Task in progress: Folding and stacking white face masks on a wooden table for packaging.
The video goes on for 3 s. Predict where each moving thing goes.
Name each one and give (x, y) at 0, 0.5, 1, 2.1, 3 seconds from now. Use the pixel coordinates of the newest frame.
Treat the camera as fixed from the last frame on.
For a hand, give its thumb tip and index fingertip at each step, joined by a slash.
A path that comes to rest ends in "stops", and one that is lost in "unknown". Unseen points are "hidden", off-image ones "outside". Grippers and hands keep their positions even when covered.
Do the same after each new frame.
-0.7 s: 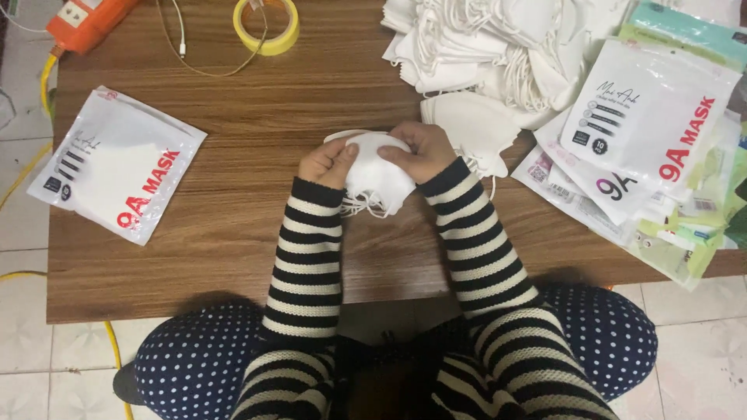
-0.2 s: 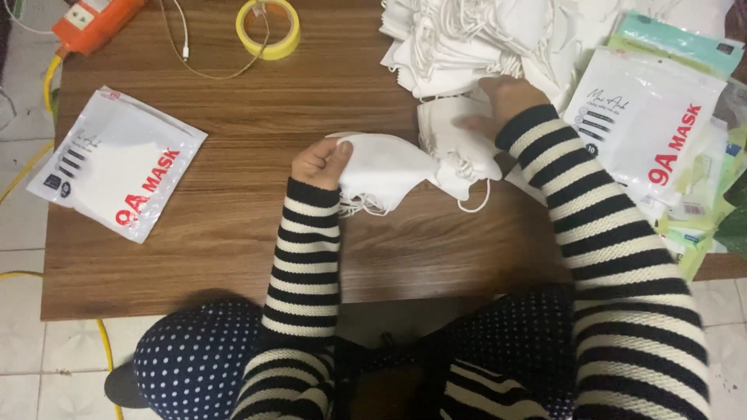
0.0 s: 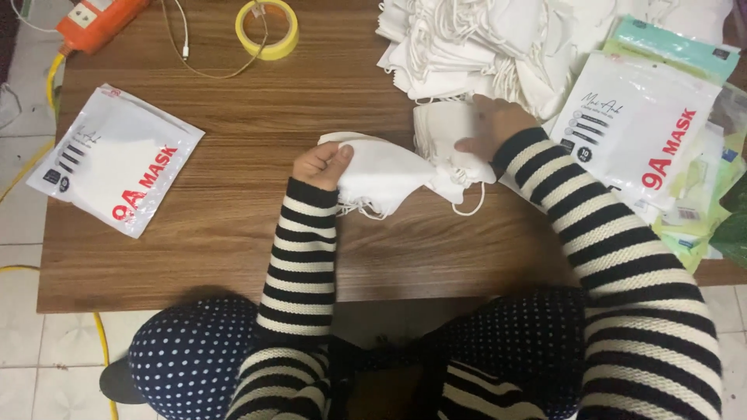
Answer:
stack of folded white face masks: (377, 173) (371, 173) (367, 166) (364, 163) (349, 150)
single white face mask: (449, 138) (449, 138) (444, 142) (421, 153) (392, 160)
left hand: (343, 147)/(349, 148) (341, 142)/(350, 140) (338, 138)/(347, 138) (337, 134)/(345, 130) (358, 145)/(367, 135)
right hand: (458, 147)/(478, 102) (452, 147)/(470, 103) (469, 124)/(469, 107) (416, 129)/(423, 113) (424, 117)/(422, 119)

